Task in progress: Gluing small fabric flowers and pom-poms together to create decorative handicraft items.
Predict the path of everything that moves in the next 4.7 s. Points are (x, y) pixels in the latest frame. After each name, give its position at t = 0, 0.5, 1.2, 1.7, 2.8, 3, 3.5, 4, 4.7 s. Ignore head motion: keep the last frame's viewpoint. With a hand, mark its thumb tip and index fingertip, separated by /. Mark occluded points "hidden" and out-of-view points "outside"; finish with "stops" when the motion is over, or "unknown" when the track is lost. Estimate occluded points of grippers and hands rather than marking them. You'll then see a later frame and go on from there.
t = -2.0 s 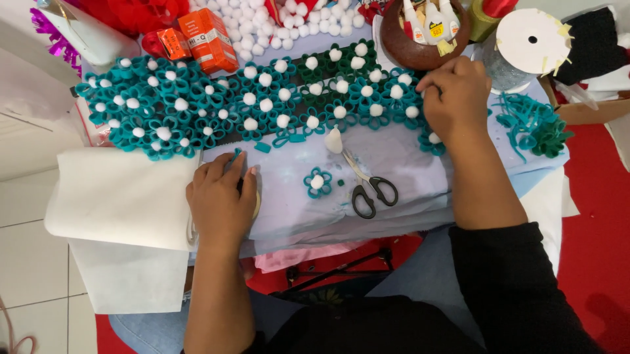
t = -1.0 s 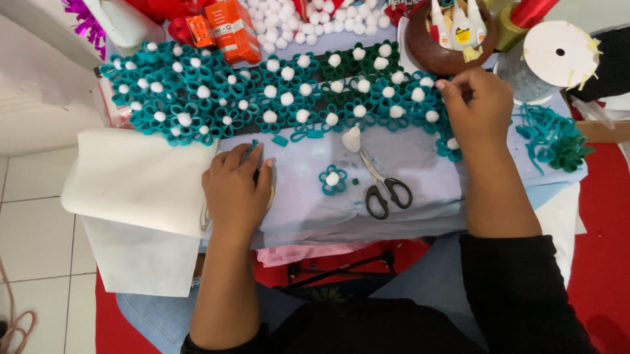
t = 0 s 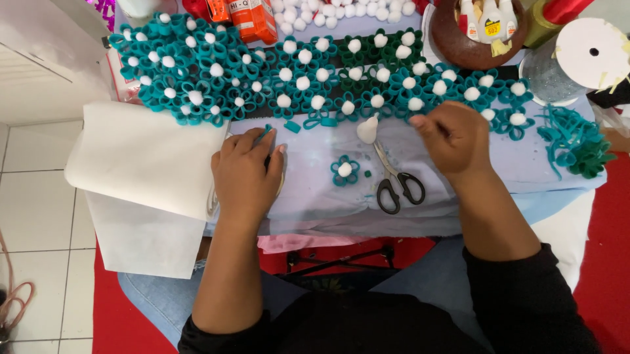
teal flower with white pom-pom: (479, 141) (479, 141) (476, 142) (571, 100) (516, 94) stops
left hand: (282, 148)/(274, 134) (286, 147)/(276, 133) (287, 147)/(278, 133) (288, 147)/(279, 133) (290, 148)/(280, 135) (290, 149)/(281, 134) (289, 149)/(280, 135) (288, 148)/(279, 134) (269, 143)/(278, 132)
right hand: (412, 113)/(425, 131) (491, 122)/(498, 125) (477, 142)/(484, 142) (579, 102)/(588, 103) (556, 110)/(560, 82) (540, 117)/(539, 75) (517, 118)/(519, 78) (540, 101)/(552, 62) (407, 125)/(420, 136)

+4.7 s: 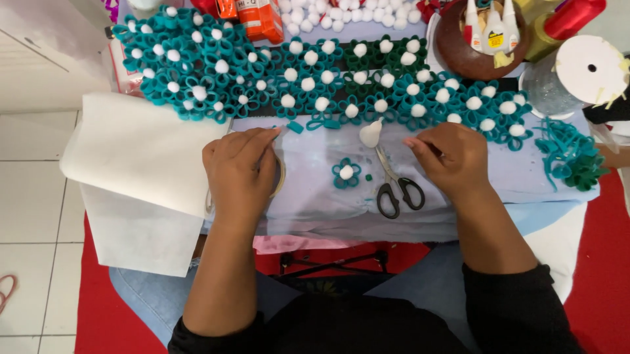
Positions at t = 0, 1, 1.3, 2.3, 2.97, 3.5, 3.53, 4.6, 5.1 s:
teal fabric petal loop: (275, 129) (353, 181) (362, 174) (418, 160) (566, 178) (489, 166) (478, 169) (348, 183) (291, 159)
left hand: (271, 143)/(281, 132) (348, 186)/(356, 164) (350, 186)/(343, 150) (355, 188)/(360, 185) (361, 196)/(355, 196) (359, 196)/(354, 195) (360, 194)/(356, 196) (346, 184)/(344, 175) (290, 157)/(289, 154)
right hand: (407, 131)/(418, 143) (357, 179)/(351, 167) (369, 173)/(364, 172) (424, 163)/(431, 159) (570, 182)/(579, 185) (502, 166)/(502, 164) (493, 168)/(485, 166) (345, 196)/(356, 168) (351, 171)/(360, 164)

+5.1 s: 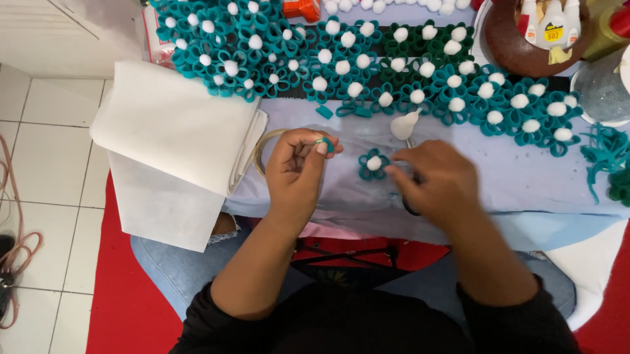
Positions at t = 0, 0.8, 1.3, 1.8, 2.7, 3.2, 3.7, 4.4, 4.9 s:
teal flower with white pom-pom: (373, 163) (412, 154) (543, 101) (426, 78) (508, 89) (407, 74) (401, 79) stops
teal fabric petal loop: (326, 145) (340, 145) hidden hidden hidden hidden hidden hidden hidden
left hand: (325, 143)/(325, 139) (338, 147)/(338, 141) (366, 171)/(373, 159) (381, 184)/(386, 173) (386, 178)/(395, 174) (381, 177)/(388, 172) stops
right hand: (386, 162)/(396, 156) (427, 152)/(428, 156) (562, 109)/(572, 103) (437, 74)/(444, 74) (522, 88)/(530, 86) (415, 67)/(417, 69) (408, 73)/(413, 76) (410, 98)/(423, 89) (410, 100)/(431, 97)

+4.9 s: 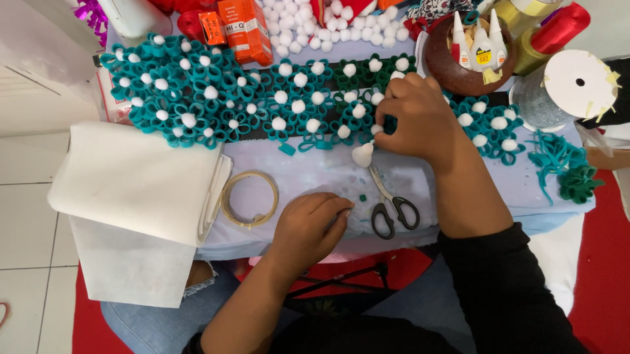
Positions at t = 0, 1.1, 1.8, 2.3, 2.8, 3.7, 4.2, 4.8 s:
small white glue bottle: (363, 154) (363, 154) (363, 154) (363, 154) (363, 154) (368, 152) (382, 175) (373, 180)
black-handled scissors: (389, 201) (389, 201) (389, 201) (389, 201) (391, 209) (402, 212) stops
left hand: (346, 207)/(352, 202) (346, 213)/(350, 205) (346, 213)/(349, 206) (341, 209)/(349, 204) (335, 200)/(338, 188) (333, 202)/(339, 193) (322, 194)/(326, 178) (321, 189)/(323, 184)
right hand: (366, 128)/(385, 125) (370, 102)/(373, 101) (364, 114)/(370, 112) (444, 91)/(460, 108) (397, 229)/(400, 199) (358, 166)/(383, 162) (387, 181)/(385, 168) (377, 184)/(376, 172)

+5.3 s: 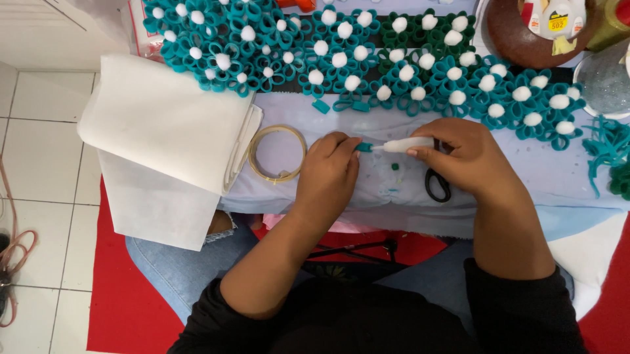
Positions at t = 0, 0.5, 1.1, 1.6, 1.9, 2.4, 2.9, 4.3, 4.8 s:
small white glue bottle: (409, 145) (419, 128) (408, 125) (406, 122) (404, 122) (403, 122) (404, 130) stops
teal fabric petal loop: (321, 106) (321, 106) (319, 105) (320, 106) (332, 114) (353, 128) (375, 142) (371, 141) (369, 144)
left hand: (358, 148)/(360, 137) (354, 156)/(358, 135) (315, 111)/(314, 101) (323, 109)/(314, 103) (317, 109)/(314, 110) (364, 145)/(376, 140) (378, 148)/(391, 126) (364, 140)/(365, 115) (380, 150)/(374, 138)
right hand: (413, 150)/(413, 136) (422, 138)/(426, 127) (405, 134)/(420, 128) (406, 130)/(415, 126) (403, 130)/(414, 125) (403, 127)/(413, 124) (404, 138)/(413, 133) (403, 132)/(412, 127) (405, 133)/(414, 131)

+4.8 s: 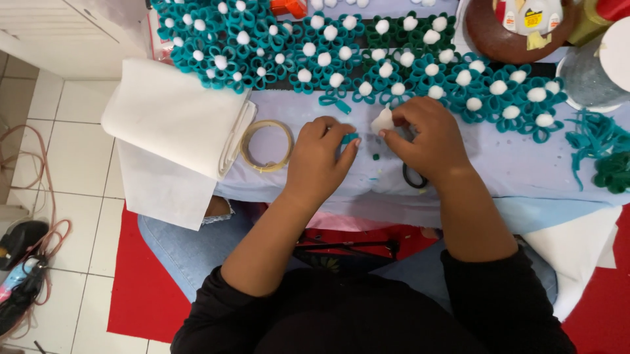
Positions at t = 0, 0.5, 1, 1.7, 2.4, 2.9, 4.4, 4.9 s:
small white glue bottle: (383, 121) (393, 110) (391, 110) (387, 110) (406, 83) (394, 97) (390, 116) (390, 121)
teal fabric petal loop: (327, 100) (327, 100) (327, 100) (332, 102) (370, 138) (372, 134) (337, 115) (343, 121)
teal fabric petal loop: (343, 107) (343, 107) (343, 107) (343, 107) (383, 142) (380, 142) (369, 150) (369, 150)
left hand: (357, 140)/(352, 130) (344, 152)/(347, 146) (318, 110)/(322, 105) (325, 112)/(329, 106) (363, 144)/(369, 122) (363, 142)/(363, 117) (329, 125)/(315, 96) (332, 129)/(319, 101)
right hand: (384, 127)/(392, 124) (395, 120)/(405, 115) (390, 121)/(402, 115) (390, 122)/(397, 113) (411, 104)/(410, 98) (388, 127)/(383, 121) (390, 117)/(392, 109) (389, 119)/(387, 114)

